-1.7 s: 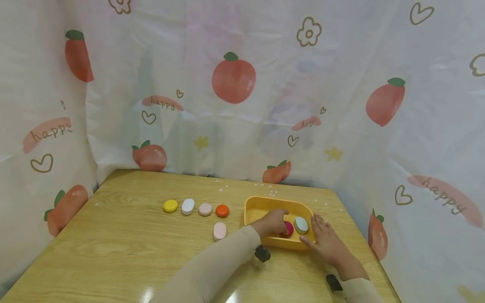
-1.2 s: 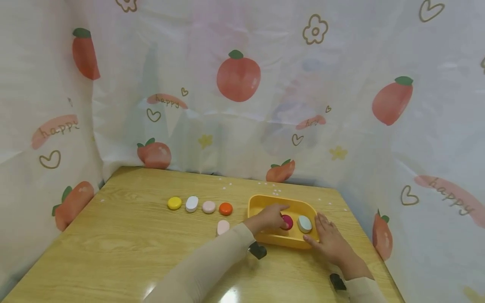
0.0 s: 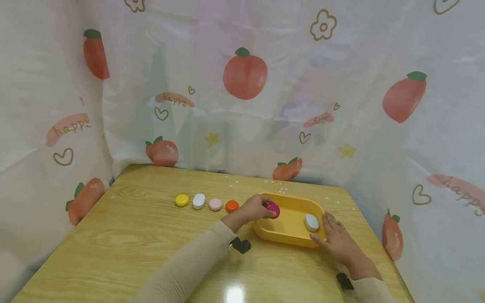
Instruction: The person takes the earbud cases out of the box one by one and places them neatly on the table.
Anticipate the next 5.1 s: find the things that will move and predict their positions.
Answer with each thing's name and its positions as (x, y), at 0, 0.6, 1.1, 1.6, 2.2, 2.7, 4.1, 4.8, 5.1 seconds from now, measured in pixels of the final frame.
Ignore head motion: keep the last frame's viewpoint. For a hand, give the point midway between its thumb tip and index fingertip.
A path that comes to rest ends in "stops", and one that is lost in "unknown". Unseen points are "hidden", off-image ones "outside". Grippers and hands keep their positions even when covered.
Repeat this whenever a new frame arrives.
magenta round earbud case: (273, 210) (265, 210) (258, 212) (247, 213) (235, 215) (224, 218) (208, 223) (211, 224) (212, 226)
left hand: (284, 210) (276, 209) (268, 210) (257, 210) (246, 212) (235, 214) (218, 220) (221, 221) (223, 223)

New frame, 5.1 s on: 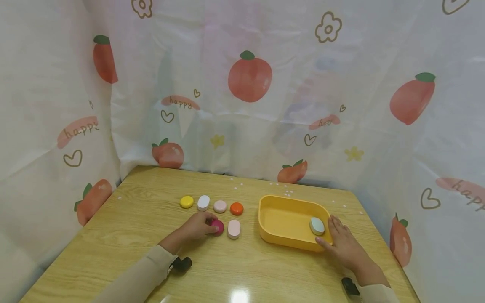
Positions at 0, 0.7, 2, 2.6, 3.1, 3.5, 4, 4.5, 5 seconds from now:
left hand: (227, 224) (226, 224) (251, 194) (278, 201) (290, 206) (299, 209) (312, 214) (317, 216) (317, 216)

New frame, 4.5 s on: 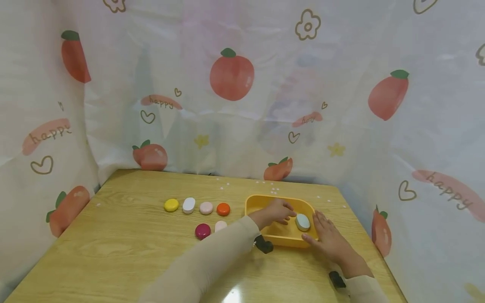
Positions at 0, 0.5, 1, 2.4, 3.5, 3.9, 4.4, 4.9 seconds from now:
light blue oval earbud case: (302, 222) (302, 222) (302, 222) (307, 228) (304, 222) (301, 219) (294, 217) (286, 215)
left hand: (303, 213) (303, 213) (306, 215) (315, 224) (311, 217) (308, 214) (302, 212) (294, 210)

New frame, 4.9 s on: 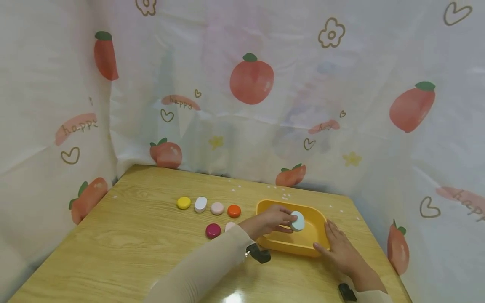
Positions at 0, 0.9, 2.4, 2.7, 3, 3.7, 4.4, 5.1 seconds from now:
light blue oval earbud case: (297, 221) (280, 214) (240, 208) (232, 210) (226, 210) (211, 213) (200, 219) (195, 223)
left hand: (306, 217) (288, 210) (248, 204) (241, 205) (236, 207) (221, 208) (210, 213) (205, 217)

